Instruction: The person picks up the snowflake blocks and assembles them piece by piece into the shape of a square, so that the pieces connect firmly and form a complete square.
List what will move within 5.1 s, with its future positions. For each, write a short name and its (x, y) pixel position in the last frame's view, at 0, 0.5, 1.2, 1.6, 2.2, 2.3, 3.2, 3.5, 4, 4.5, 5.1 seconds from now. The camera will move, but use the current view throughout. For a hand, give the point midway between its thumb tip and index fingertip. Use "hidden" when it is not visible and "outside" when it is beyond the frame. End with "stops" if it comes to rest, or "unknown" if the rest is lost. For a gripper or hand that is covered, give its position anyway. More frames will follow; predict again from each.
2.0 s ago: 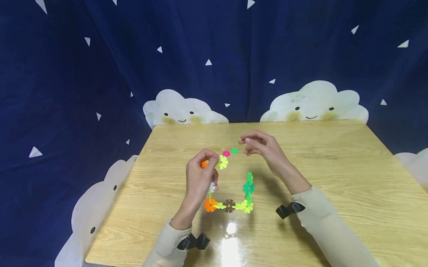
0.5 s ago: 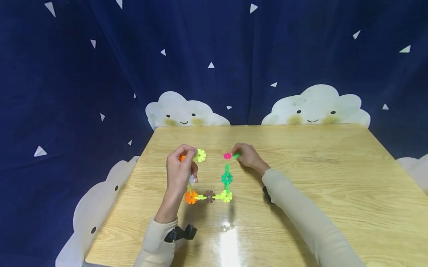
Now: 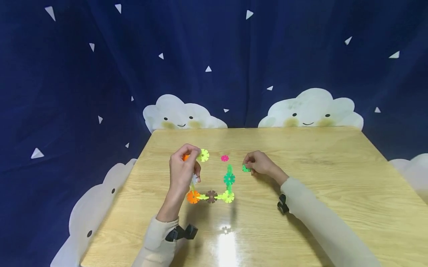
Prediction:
multicolored chain of snowflake blocks: (211, 197) (220, 196) (227, 201) (227, 203) (228, 205) (228, 205) (232, 207) (233, 205) (243, 195) (236, 195) (224, 198)
green snowflake block: (246, 168) (248, 157) (241, 157) (236, 158) (235, 158) (235, 158) (238, 163) (237, 161) (228, 159) (218, 157) (206, 156)
left hand: (202, 153) (216, 153) (223, 158) (225, 159) (226, 159) (225, 159) (229, 162) (228, 161) (229, 157) (222, 155) (209, 156)
right hand: (246, 165) (252, 156) (246, 158) (241, 160) (240, 160) (239, 160) (243, 166) (240, 162) (228, 161) (239, 143) (245, 143)

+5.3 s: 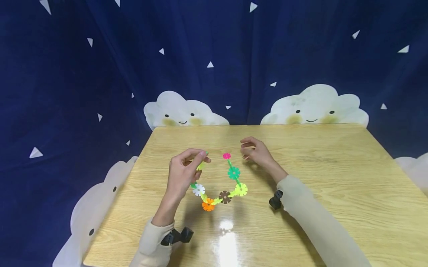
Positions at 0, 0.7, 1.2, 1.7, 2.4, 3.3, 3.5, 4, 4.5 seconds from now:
multicolored chain of snowflake blocks: (225, 197) (224, 197) (226, 199) (235, 198) (250, 205) (249, 208) (249, 206) (256, 203) (258, 186)
green snowflake block: (207, 154) (205, 153) (208, 154) (215, 154) (232, 158) (233, 162) (233, 161) (233, 160) (225, 151)
pink snowflake block: (227, 156) (227, 156) (238, 159) (246, 160) (253, 148) (243, 158) (243, 157) (242, 156) (233, 146)
left hand: (209, 154) (207, 153) (210, 154) (218, 153) (235, 157) (237, 160) (236, 159) (236, 157) (227, 146)
right hand: (242, 146) (228, 156) (235, 161) (243, 158) (249, 142) (241, 154) (240, 155) (249, 145) (257, 160)

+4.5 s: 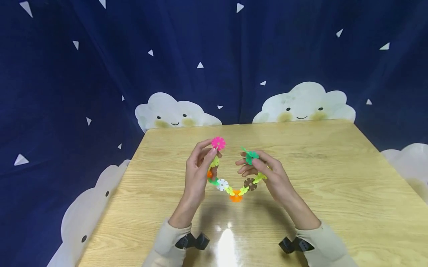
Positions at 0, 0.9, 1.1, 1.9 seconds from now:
green snowflake block: (217, 151) (220, 163) (221, 165) hidden
pink snowflake block: (219, 144) (224, 155) (226, 157) (228, 161)
left hand: (219, 145) (222, 155) (226, 156) (231, 160)
right hand: (248, 158) (242, 166) stops

